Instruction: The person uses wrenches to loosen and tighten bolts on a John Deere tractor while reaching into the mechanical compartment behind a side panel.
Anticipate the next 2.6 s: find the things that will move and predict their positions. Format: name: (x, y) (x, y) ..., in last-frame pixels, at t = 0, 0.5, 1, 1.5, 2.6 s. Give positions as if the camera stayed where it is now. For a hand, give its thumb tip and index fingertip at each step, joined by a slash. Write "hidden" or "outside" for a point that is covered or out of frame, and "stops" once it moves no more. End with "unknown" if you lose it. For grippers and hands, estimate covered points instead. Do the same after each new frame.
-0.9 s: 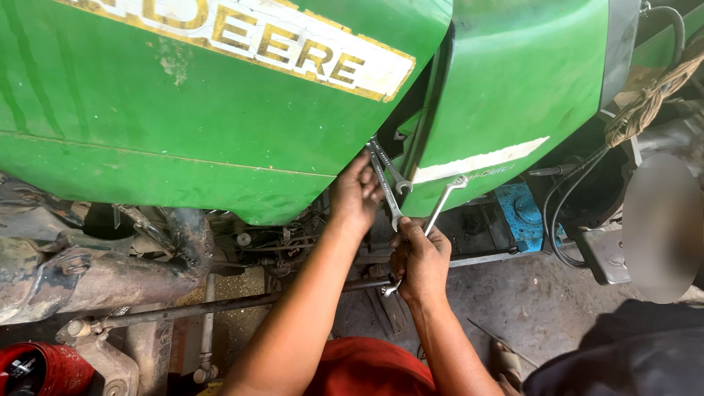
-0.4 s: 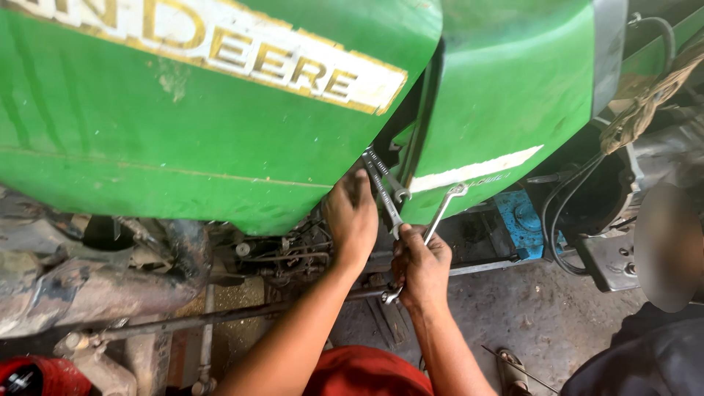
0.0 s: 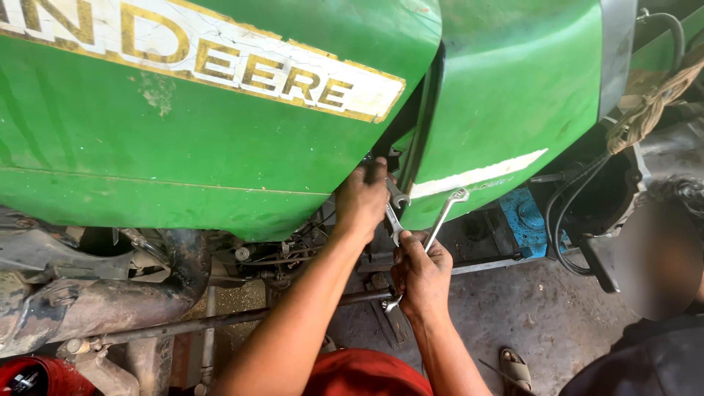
offset ring wrench: (431, 238) (429, 237) (426, 310) (434, 279) (396, 255)
silver open-end wrench: (391, 215) (386, 212) (394, 215) (391, 216) (372, 230)
silver open-end wrench: (389, 184) (385, 187) (395, 185) (391, 186) (377, 190)
left hand: (387, 158)/(392, 176) (378, 162)/(381, 165) (382, 159)/(384, 159) (378, 158)/(382, 160) (369, 158)/(375, 169)
right hand: (408, 233)/(405, 248) (407, 234)/(405, 246) (434, 321)/(427, 325) (432, 288)/(429, 294) (374, 249)/(365, 247)

